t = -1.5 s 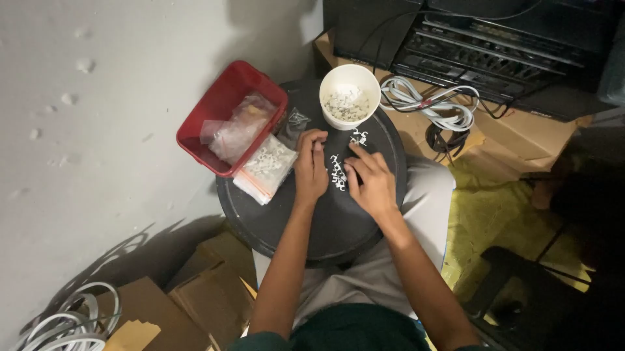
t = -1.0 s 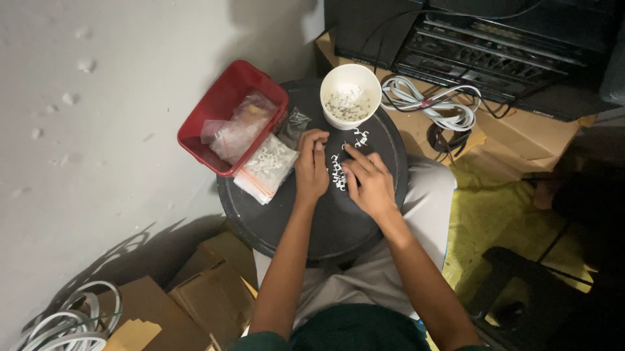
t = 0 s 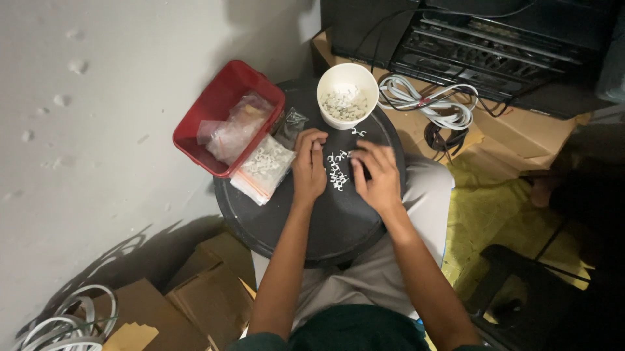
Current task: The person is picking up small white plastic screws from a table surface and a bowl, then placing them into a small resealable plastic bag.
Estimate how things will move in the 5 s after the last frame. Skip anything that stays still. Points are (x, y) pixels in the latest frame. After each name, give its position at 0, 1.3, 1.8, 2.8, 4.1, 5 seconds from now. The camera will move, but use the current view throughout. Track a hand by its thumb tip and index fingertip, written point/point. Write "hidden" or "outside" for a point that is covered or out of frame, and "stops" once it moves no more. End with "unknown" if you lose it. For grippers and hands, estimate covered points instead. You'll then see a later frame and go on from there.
small clear resealable plastic bag: hidden hidden hidden hidden (220, 112) (303, 141)
bunch of small white plastic clips: (337, 170) (337, 163) (340, 162) (348, 157) stops
left hand: (312, 140)/(325, 137) (301, 148)/(321, 131) (301, 150)/(325, 133) (255, 180)/(221, 162) (188, 135)/(198, 105) (282, 151)/(277, 147)
right hand: (354, 159)/(351, 155) (321, 170)/(325, 150) (330, 159)/(330, 156) (305, 126)/(296, 136) (244, 100)/(233, 99) (335, 137)/(350, 116)

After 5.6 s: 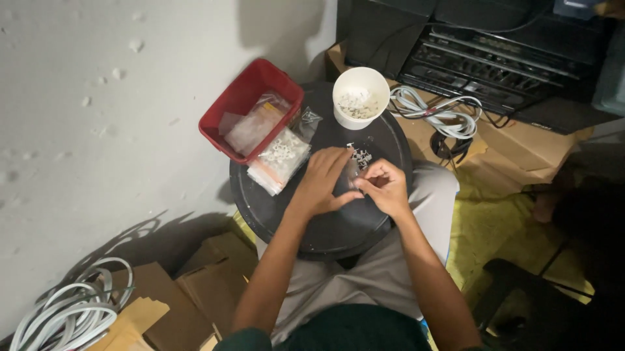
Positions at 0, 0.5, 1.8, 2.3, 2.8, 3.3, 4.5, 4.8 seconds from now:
small clear resealable plastic bag: (351, 174) (346, 173) (346, 168) (349, 166) (349, 167) (337, 156) (335, 156) (331, 156)
left hand: (361, 196)/(353, 150) (356, 193)/(351, 152) (352, 182)/(349, 152) (353, 178)/(350, 148) (357, 176)/(354, 150) (340, 167)/(341, 141) (337, 167)/(339, 140) (334, 167)/(335, 138)
right hand: (356, 180)/(368, 177) (356, 172)/(356, 171) (360, 169)/(350, 170) (346, 178)/(344, 169) (340, 188)/(345, 164) (367, 174)/(369, 167) (368, 162)/(368, 162) (351, 169)/(353, 168)

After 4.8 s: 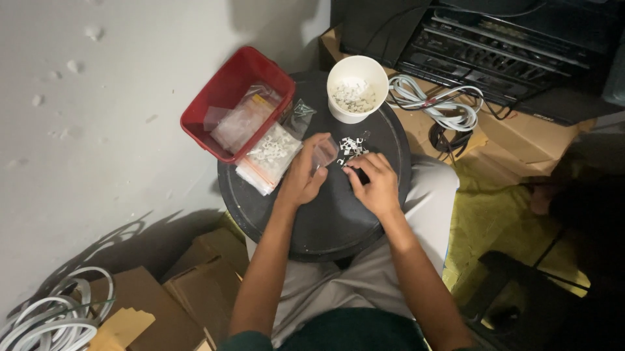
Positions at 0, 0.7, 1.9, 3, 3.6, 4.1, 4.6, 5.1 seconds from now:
small clear resealable plastic bag: (324, 153) (338, 159) (332, 154) (334, 154) (330, 148) stops
left hand: (327, 166)/(329, 134) (350, 174)/(342, 142) (341, 161)/(336, 137) (346, 166)/(338, 139) (334, 153)/(333, 133) stops
right hand: (346, 166)/(347, 166) (356, 151)/(349, 152) (356, 154)/(358, 151) (364, 145)/(364, 145) (345, 157)/(347, 161) stops

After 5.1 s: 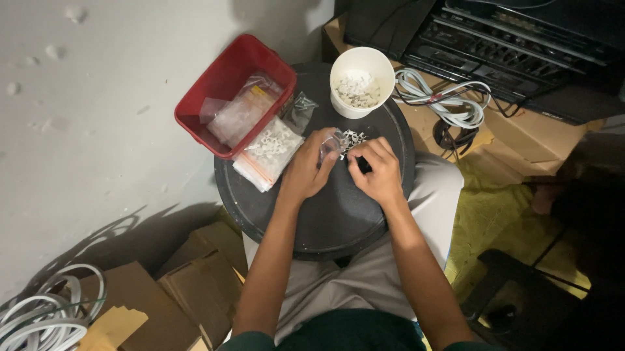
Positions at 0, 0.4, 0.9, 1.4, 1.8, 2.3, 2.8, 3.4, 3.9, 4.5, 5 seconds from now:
small clear resealable plastic bag: (331, 145) (332, 146) (334, 148) (333, 148) (339, 154) (331, 149) (333, 152) (339, 155) (334, 151) (339, 152) (334, 149)
left hand: (336, 149)/(336, 130) (337, 150)/(336, 131) (343, 157)/(338, 133) (340, 151)/(337, 131) (352, 167)/(344, 138) (335, 156)/(333, 131) (345, 162)/(337, 132) (353, 173)/(344, 138) (345, 162)/(335, 131) (352, 167)/(339, 133) (342, 157)/(335, 131)
right hand: (350, 153)/(350, 159) (366, 142)/(366, 144) (361, 146)/(359, 145) (350, 153)/(354, 155) (358, 146)/(362, 147) (348, 155)/(353, 149) (361, 144)/(362, 145) (358, 149)/(352, 145) (359, 139)/(360, 133) (356, 145)/(355, 143) (362, 144)/(362, 134)

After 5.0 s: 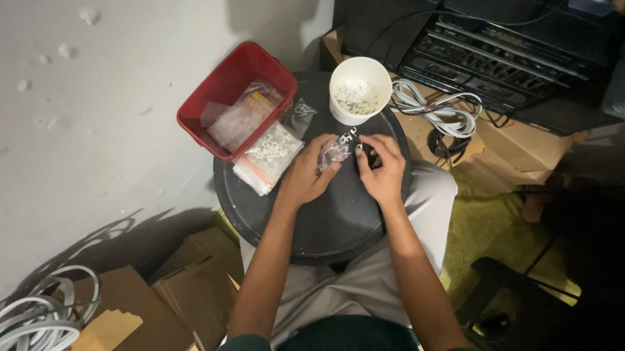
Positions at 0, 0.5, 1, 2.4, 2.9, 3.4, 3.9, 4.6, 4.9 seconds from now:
left hand: (341, 161)/(334, 136) (341, 161)/(334, 137) (342, 162)/(336, 137) (350, 175)/(338, 142) (340, 166)/(334, 137) (338, 170)/(330, 136) (349, 179)/(331, 142) (347, 173)/(336, 141) (339, 167)/(332, 138)
right hand: (360, 149)/(361, 140) (362, 145)/(361, 144) (362, 146)/(360, 143) (365, 145)/(363, 155) (363, 149)/(358, 149) (360, 142)/(354, 130) (358, 142)/(359, 143) (369, 144)/(367, 147) (353, 152)/(352, 148)

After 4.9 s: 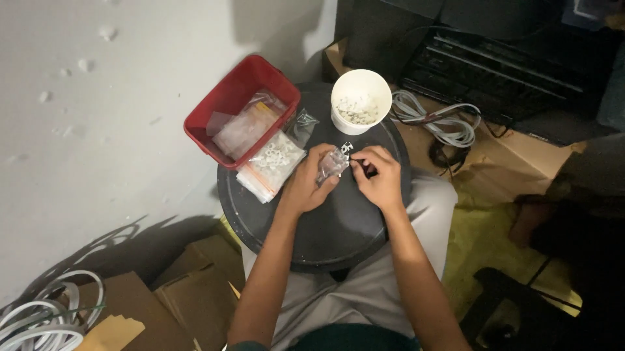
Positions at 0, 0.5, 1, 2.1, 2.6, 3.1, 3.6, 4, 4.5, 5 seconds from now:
left hand: (340, 175)/(333, 147) (349, 187)/(331, 148) (350, 189)/(333, 147) (336, 176)/(331, 143) (342, 175)/(335, 143) (344, 175)/(336, 146) (355, 181)/(343, 149) (343, 176)/(338, 145) (341, 175)/(336, 145) (354, 184)/(342, 150)
right hand: (354, 161)/(353, 157) (359, 167)/(359, 161) (361, 160)/(358, 158) (356, 149)/(350, 145) (358, 148)/(355, 151) (358, 153)/(359, 154) (355, 157)/(353, 157) (360, 150)/(349, 138) (353, 152)/(355, 151) (353, 160)/(349, 159)

